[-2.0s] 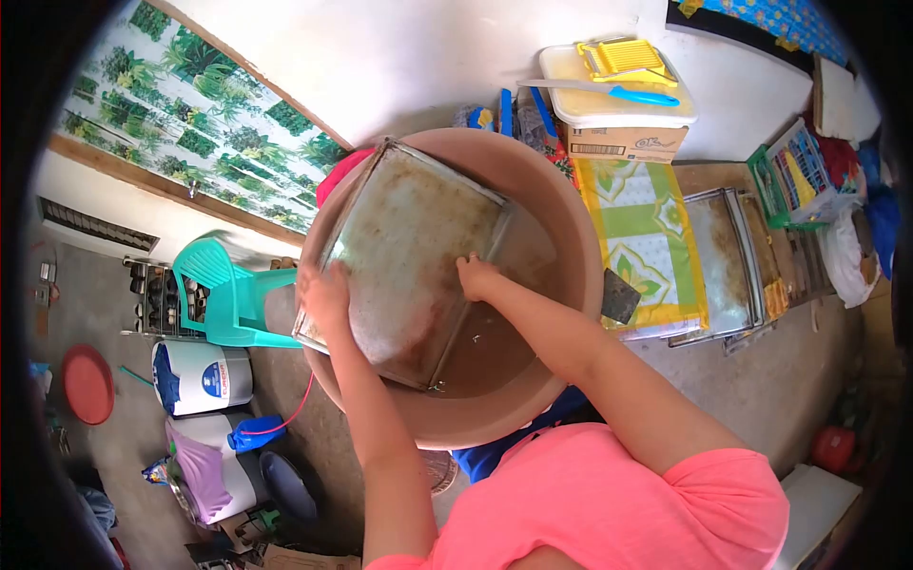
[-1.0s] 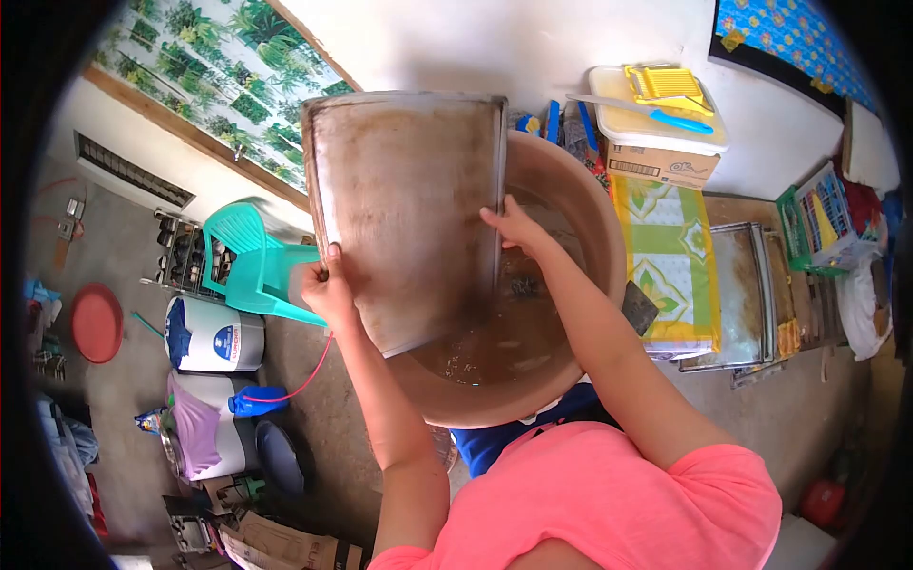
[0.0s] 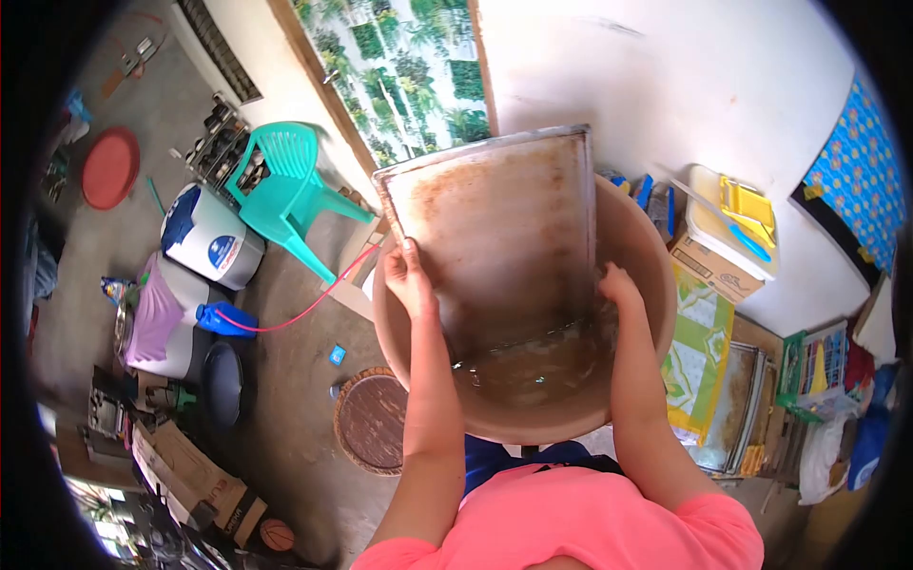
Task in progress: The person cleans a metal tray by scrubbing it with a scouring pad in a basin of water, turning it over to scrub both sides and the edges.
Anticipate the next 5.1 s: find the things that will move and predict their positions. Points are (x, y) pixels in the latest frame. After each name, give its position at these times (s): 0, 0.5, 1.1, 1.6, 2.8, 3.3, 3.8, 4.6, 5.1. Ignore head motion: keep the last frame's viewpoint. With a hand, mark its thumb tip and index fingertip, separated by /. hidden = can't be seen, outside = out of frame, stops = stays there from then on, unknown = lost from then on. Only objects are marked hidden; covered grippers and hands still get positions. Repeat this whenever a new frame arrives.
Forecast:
stained rectangular metal tray: (496, 242) (481, 250) (449, 218) (437, 220) (467, 243) (477, 246) (468, 250) (472, 259) (476, 272)
steel wool scouring pad: hidden hidden hidden (541, 304) (359, 238) (356, 217) (377, 258) (407, 267) (388, 235)
left hand: (407, 242)/(413, 251) (396, 249)/(405, 258) (361, 268)/(372, 269) (357, 268)/(368, 272) (388, 253)/(389, 249) (397, 254)/(403, 254) (375, 256)/(397, 256) (374, 262)/(399, 261) (417, 270)/(397, 240)
right hand: (599, 280)/(608, 265) (587, 333)/(597, 299) (578, 289)/(592, 260) (549, 321)/(538, 307) (376, 226)/(378, 224) (376, 203)/(385, 194) (401, 257)/(392, 237) (430, 266)/(418, 257) (400, 227)/(390, 214)

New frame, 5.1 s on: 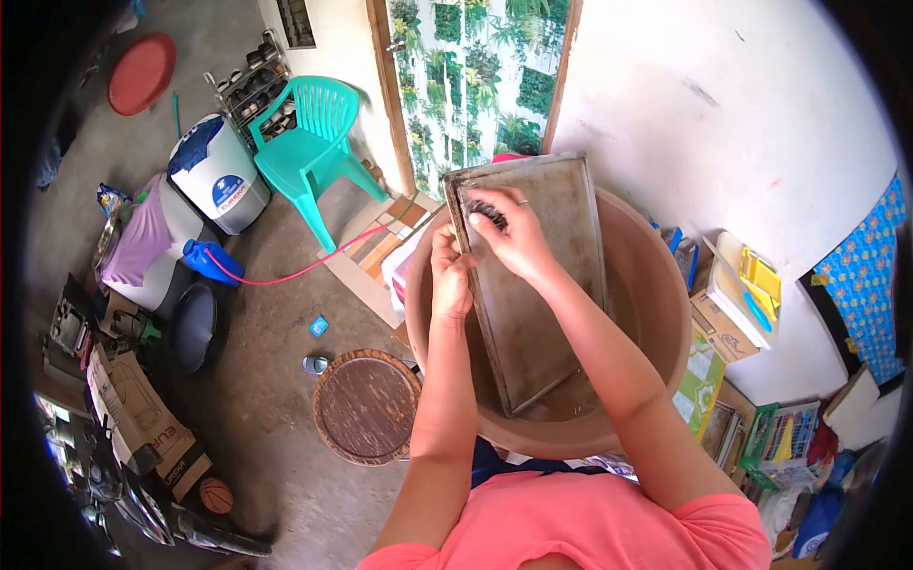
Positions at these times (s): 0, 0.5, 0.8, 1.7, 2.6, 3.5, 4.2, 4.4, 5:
stained rectangular metal tray: (535, 278) (524, 281) (529, 281) (551, 274) (555, 278) (547, 273) stops
steel wool scouring pad: (488, 215) (459, 205) (461, 190) (485, 253) (473, 198) (487, 283) (486, 289) (514, 360) (470, 297)
left hand: (474, 261)/(462, 225) (483, 266)/(464, 212) (488, 267)/(475, 217) (491, 269)/(485, 222) (493, 277)/(489, 230) (466, 236)/(482, 228) (468, 240)/(484, 241) (466, 240)/(483, 244) (467, 241)/(479, 251)
right hand: (481, 212)/(473, 195) (466, 214)/(459, 188) (466, 200)/(458, 190) (494, 252)/(480, 246) (485, 216)/(474, 207) (499, 303)/(488, 299) (498, 312)/(489, 308) (518, 361)/(509, 359) (476, 313)/(468, 311)

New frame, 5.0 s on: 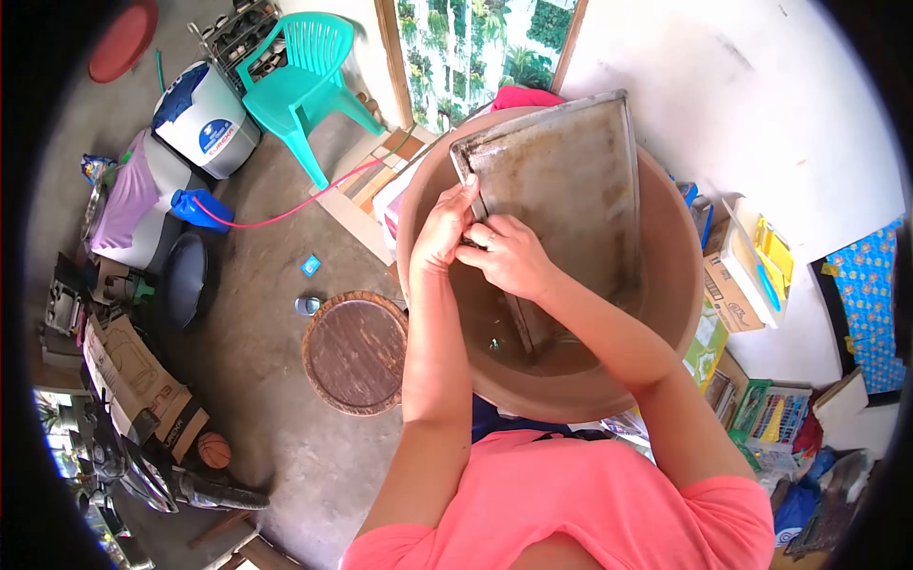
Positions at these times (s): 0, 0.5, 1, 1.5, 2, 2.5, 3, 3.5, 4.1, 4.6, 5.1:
steel wool scouring pad: (471, 239) (472, 233) (477, 254) (505, 294) (527, 331) (510, 299) (500, 233) (465, 164) (485, 225) (504, 227) (465, 165)
left hand: (470, 174)/(483, 187) (444, 165)/(472, 162) (448, 166)/(466, 159) (441, 173)/(464, 163) (448, 170)/(474, 162) (447, 166)/(468, 162) (443, 165)/(472, 160) (443, 171)/(472, 169) (437, 163)/(471, 155) (437, 163)/(478, 155) (440, 168)/(479, 158)
right hand: (477, 257)/(468, 255) (479, 243)/(468, 242) (494, 261)/(487, 260) (511, 292)/(505, 291) (532, 336)/(523, 333) (519, 307)/(510, 303) (504, 235)/(497, 225) (471, 168)/(468, 160) (488, 223)/(490, 215) (497, 228)/(499, 214) (468, 170)/(477, 159)

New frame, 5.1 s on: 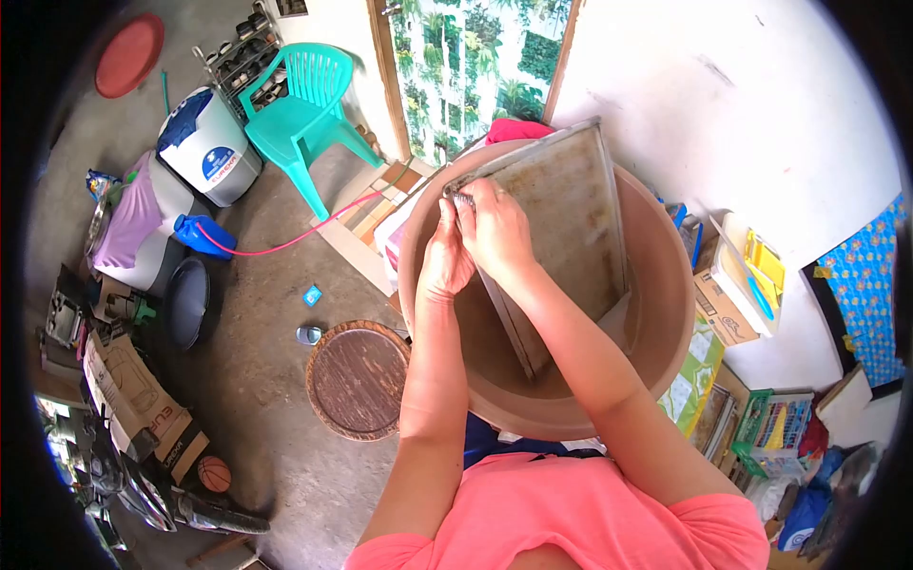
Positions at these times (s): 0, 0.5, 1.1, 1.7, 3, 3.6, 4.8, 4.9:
steel wool scouring pad: (461, 199) (477, 231) (456, 191) (463, 206) (453, 211) (500, 173) (492, 181) (473, 199)
left hand: (438, 203)/(474, 192) (437, 196)/(471, 180) (442, 203)/(473, 186) (431, 202)/(463, 183) (482, 242)/(479, 192) (482, 238)/(481, 193) (484, 248)/(482, 199) (473, 243)/(479, 202)
right hand: (464, 204)/(471, 193) (476, 232)/(480, 218) (463, 195)/(467, 189) (465, 211)/(471, 203) (461, 205)/(454, 197) (498, 173)/(493, 170) (493, 179)/(491, 170) (480, 198)/(477, 190)

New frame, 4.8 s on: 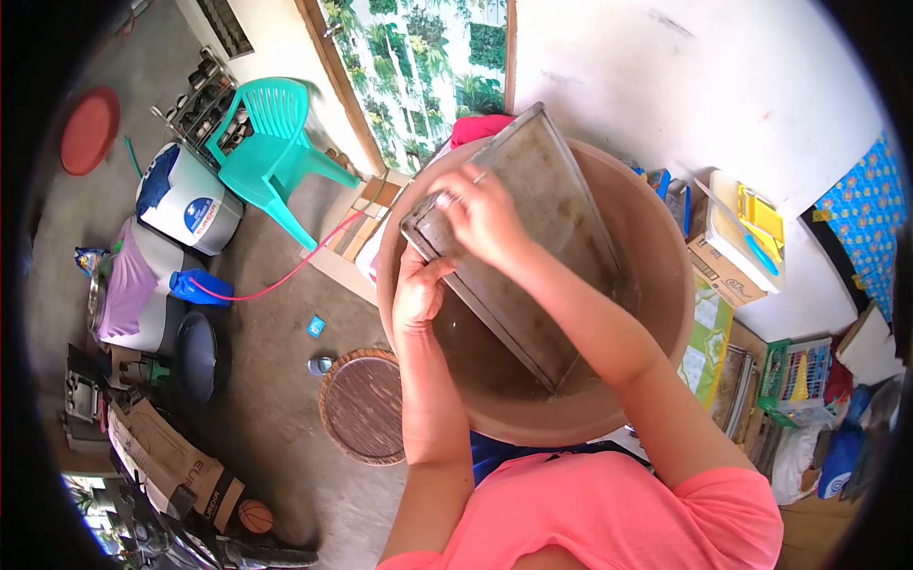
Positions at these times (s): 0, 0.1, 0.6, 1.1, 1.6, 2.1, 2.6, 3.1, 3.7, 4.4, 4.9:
steel wool scouring pad: (445, 201) (428, 226) (428, 244) (455, 271) (486, 322) (551, 259) (535, 223) (593, 241) (552, 233) (586, 232) (588, 224)
left hand: (453, 269)/(442, 219) (439, 269)/(438, 224) (395, 237)/(423, 213) (399, 234)/(415, 200) (398, 230)/(417, 197) (412, 226)/(422, 214) (405, 224)/(409, 225) (407, 226)/(403, 231) (407, 222)/(405, 228) (401, 224)/(400, 234) (405, 226)/(404, 243)
right hand: (446, 198)/(441, 191) (435, 223)/(429, 215) (433, 245)/(439, 237) (455, 271)/(459, 264) (487, 324)/(490, 315) (548, 264)/(554, 254) (549, 231)/(553, 227) (587, 241)/(586, 241) (566, 242)/(569, 239) (576, 229)/(581, 230) (585, 225)/(592, 226)

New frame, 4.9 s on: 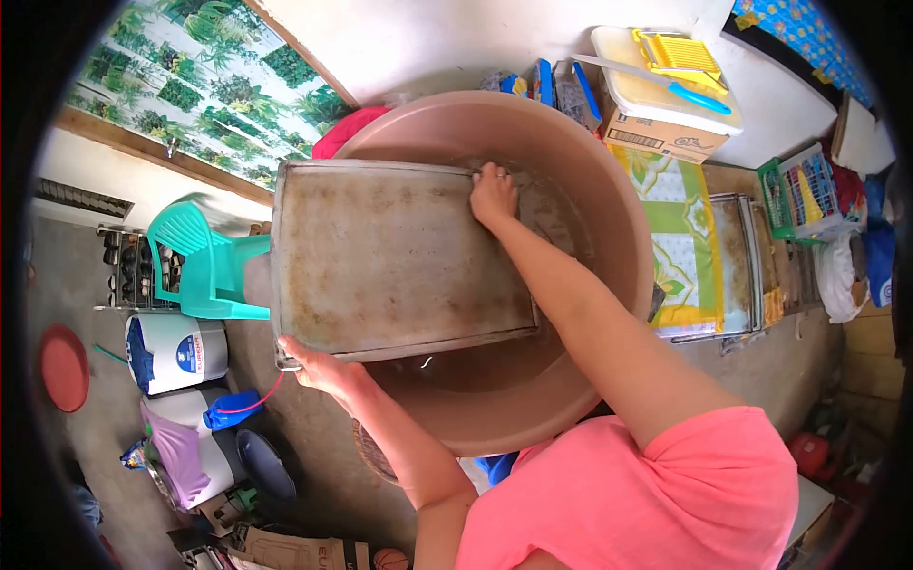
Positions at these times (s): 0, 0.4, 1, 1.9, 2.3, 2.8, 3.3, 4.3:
stained rectangular metal tray: (399, 259) (384, 260) (383, 259) (399, 276) (387, 287) (379, 289) (384, 291) (378, 281)
steel wool scouring pad: (481, 174) (494, 196) (475, 250) (495, 199) (482, 218) (417, 299) (440, 192) (367, 338)
left hand: (284, 336)/(303, 336) (280, 339)/(295, 332) (278, 339)/(295, 333) (272, 382)/(288, 327) (264, 394)/(286, 339) (283, 362)/(292, 339) stops
right hand: (477, 178)/(487, 173) (489, 201)/(499, 198) (474, 259)/(482, 245) (494, 206)/(495, 194) (479, 226)/(482, 212) (431, 309)/(418, 290) (450, 196)/(440, 183) (386, 348)/(369, 334)

